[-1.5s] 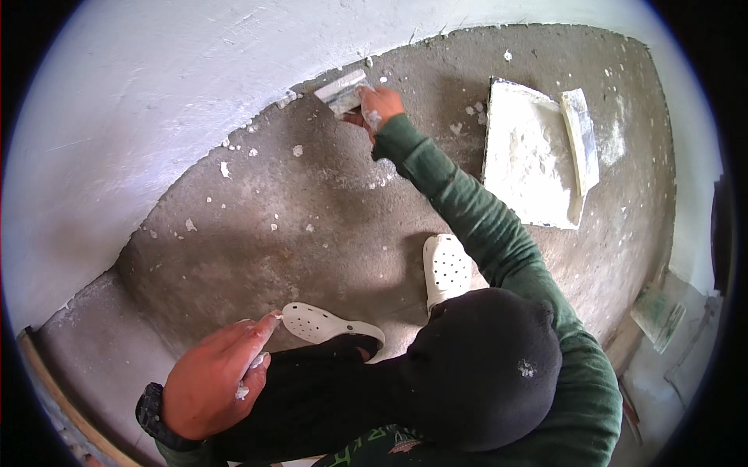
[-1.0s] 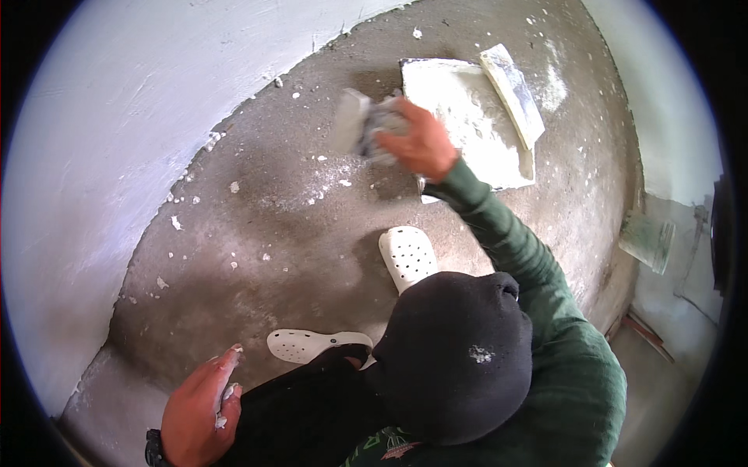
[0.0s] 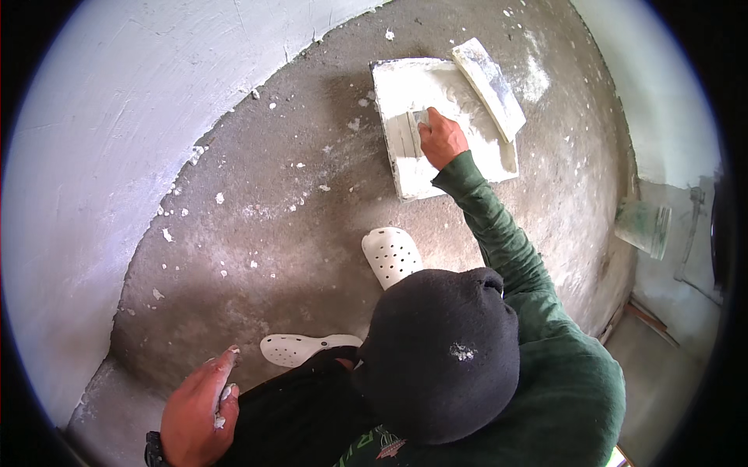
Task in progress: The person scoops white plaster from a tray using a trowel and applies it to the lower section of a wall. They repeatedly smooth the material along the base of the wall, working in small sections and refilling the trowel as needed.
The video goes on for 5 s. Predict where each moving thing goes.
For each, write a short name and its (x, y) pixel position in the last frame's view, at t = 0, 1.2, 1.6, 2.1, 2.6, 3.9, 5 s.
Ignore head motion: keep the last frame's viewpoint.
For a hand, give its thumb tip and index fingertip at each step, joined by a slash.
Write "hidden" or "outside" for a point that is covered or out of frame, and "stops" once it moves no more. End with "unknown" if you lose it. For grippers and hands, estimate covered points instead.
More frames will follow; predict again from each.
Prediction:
small metal plastering scraper: (409, 133) (224, 141) (223, 135) (241, 128) (244, 121) (247, 121) (197, 142)
left hand: (232, 396)/(235, 361) (220, 401)/(214, 362) (217, 404)/(217, 366) (218, 402)/(218, 363) (219, 402)/(221, 366) (219, 398)/(221, 358) (225, 405)/(222, 362)
right hand: (426, 126)/(434, 124) (232, 135)/(232, 143) (230, 141)/(230, 138) (253, 126)/(255, 131) (251, 117)/(251, 122) (264, 106)/(262, 117) (200, 132)/(200, 137)

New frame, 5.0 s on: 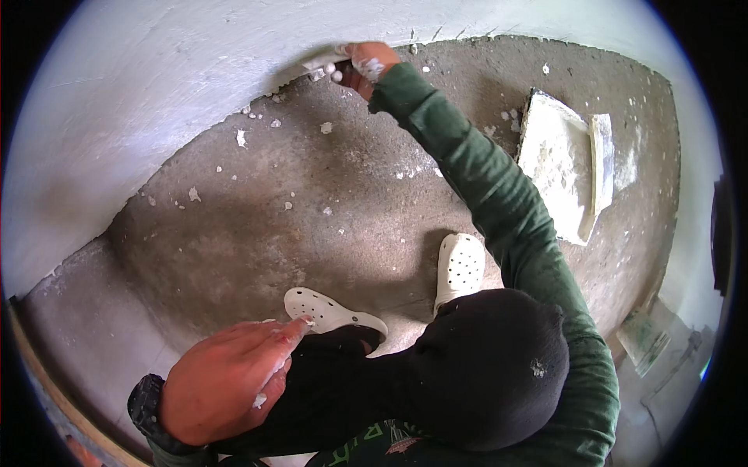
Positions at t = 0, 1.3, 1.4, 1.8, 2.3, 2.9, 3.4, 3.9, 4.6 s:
small metal plastering scraper: (328, 60) (537, 171) (534, 170) (533, 183) (447, 84) (306, 111) (297, 99) (314, 95) (321, 61)
left hand: (277, 372)/(301, 322) (311, 362)/(338, 316) (311, 365)/(338, 318) (307, 381)/(334, 340) (333, 408)/(348, 360) (296, 399)/(296, 353) (264, 404)/(263, 371) (264, 408)/(265, 375) (270, 406)/(275, 369)
right hand: (339, 52)/(333, 57) (555, 169)/(559, 172) (550, 170)/(554, 172) (550, 179)/(553, 176) (470, 79)/(452, 71) (319, 109)/(320, 112) (301, 100)/(311, 106) (326, 90)/(321, 92) (332, 57)/(330, 61)

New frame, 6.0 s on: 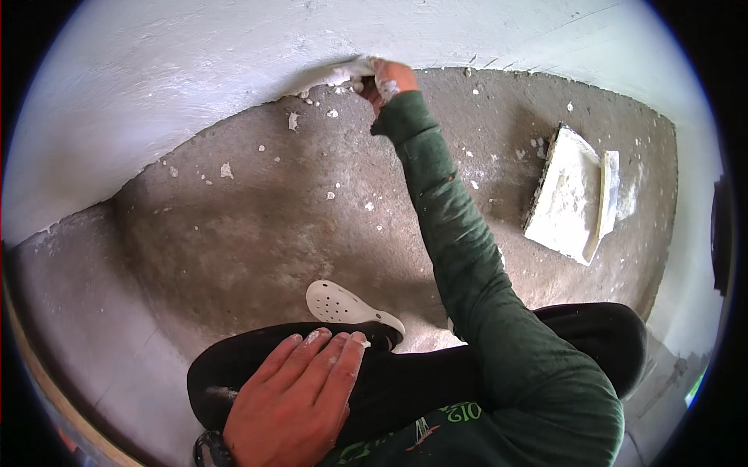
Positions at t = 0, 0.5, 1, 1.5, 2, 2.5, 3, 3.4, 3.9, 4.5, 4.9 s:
small metal plastering scraper: (352, 71) (385, 91) (370, 78) (342, 93) (355, 96) (339, 71) (569, 93) (602, 188) (534, 99) (617, 191) (570, 238)
rectangular tray of white plaster: (568, 195) (568, 195) (568, 195) (568, 195) (568, 195) (568, 195) (568, 195) (568, 195) (588, 205) (574, 200) (521, 204)
left hand: (332, 390)/(350, 348) (342, 400)/(372, 349) (341, 398)/(370, 343) unknown
right hand: (362, 63)/(352, 64) (404, 82)/(391, 84) (396, 76)/(380, 84) (353, 84)/(348, 94) (364, 95)/(361, 99) (368, 48)/(350, 53) (595, 94)/(592, 58) (612, 192)/(618, 185) (550, 104)/(553, 109) (629, 213)/(626, 215) (581, 255)/(585, 255)

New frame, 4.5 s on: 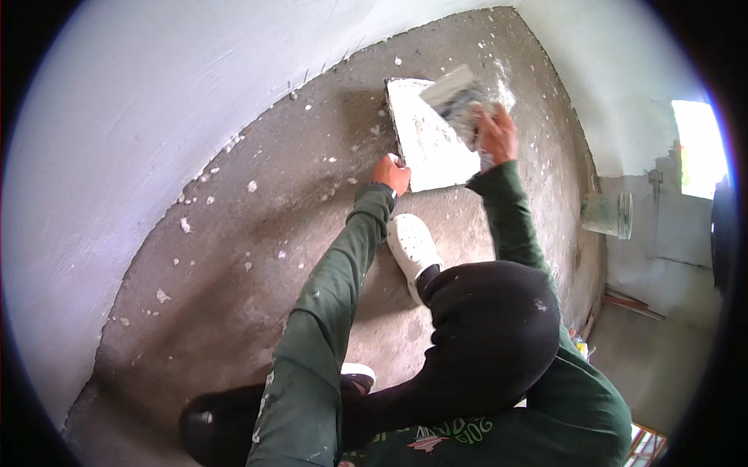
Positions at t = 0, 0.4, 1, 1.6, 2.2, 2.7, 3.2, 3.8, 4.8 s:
small metal plastering scraper: (458, 103) (442, 169) (350, 193) (339, 213) (358, 196) (187, 233) (156, 278) (146, 272) (158, 247)
rectangular tray of white plaster: (437, 137) (390, 176) (349, 203) (346, 211) stops
left hand: (408, 171)/(402, 170) (359, 220)/(350, 215) (312, 268)/(306, 262) (218, 340)/(216, 327) (214, 363)/(212, 349) (256, 379)/(252, 367) outside/(230, 454) outside/(229, 452) unknown
right hand: (480, 110)/(479, 114) (459, 175)/(466, 172) (358, 191)/(367, 179) (351, 207)/(359, 202) (376, 183)/(370, 178) (195, 221)/(191, 215) (161, 280)/(162, 277) (150, 270)/(156, 272) (165, 246)/(167, 244)

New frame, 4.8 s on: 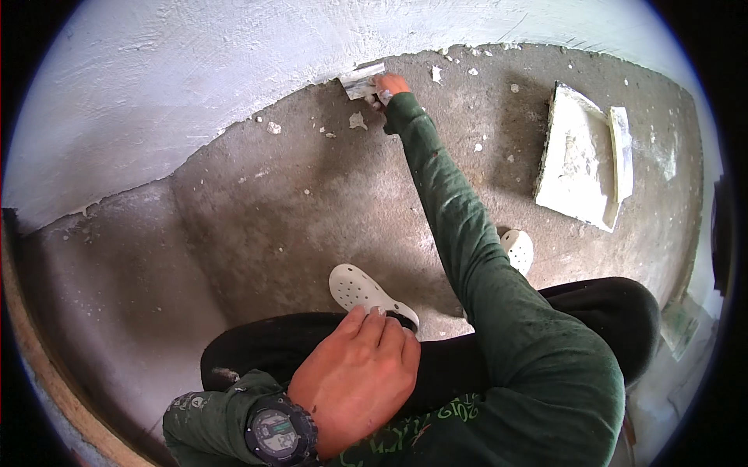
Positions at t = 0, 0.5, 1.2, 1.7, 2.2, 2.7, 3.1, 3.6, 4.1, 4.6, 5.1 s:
small metal plastering scraper: (362, 82) (388, 81) (381, 75) (323, 85) (383, 81) (411, 67) (402, 67) (414, 53) (419, 73) (396, 64) (376, 64)
right hand: (372, 85)/(372, 85) (401, 84)/(400, 86) (396, 71)/(388, 79) (333, 82)/(329, 89) (387, 85)/(392, 89) (420, 71)/(429, 75) (416, 66)/(415, 79) (421, 47)/(421, 55) (434, 71)/(437, 82) (416, 64)/(416, 75) (392, 55)/(393, 66)

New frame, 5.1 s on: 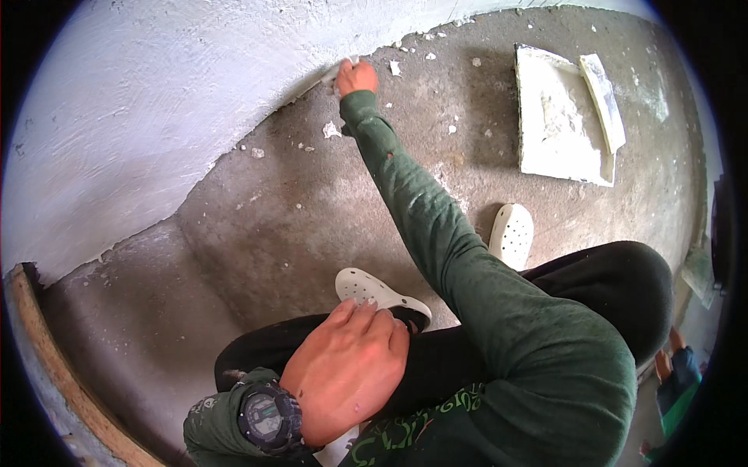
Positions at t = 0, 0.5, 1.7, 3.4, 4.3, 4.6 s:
small metal plastering scraper: (334, 74) (329, 85) (544, 76) (449, 45) (411, 43) (408, 40)
left hand: (377, 361)/(387, 332) (376, 364)/(385, 335) (394, 366)/(407, 343) (401, 366)/(409, 343) (398, 370)/(409, 346) (398, 374)/(407, 348)
right hand: (347, 62)/(352, 72) (333, 81)/(339, 89) (550, 79)/(554, 70) (469, 48)/(465, 50) (421, 42)/(429, 45) (421, 32)/(428, 37)

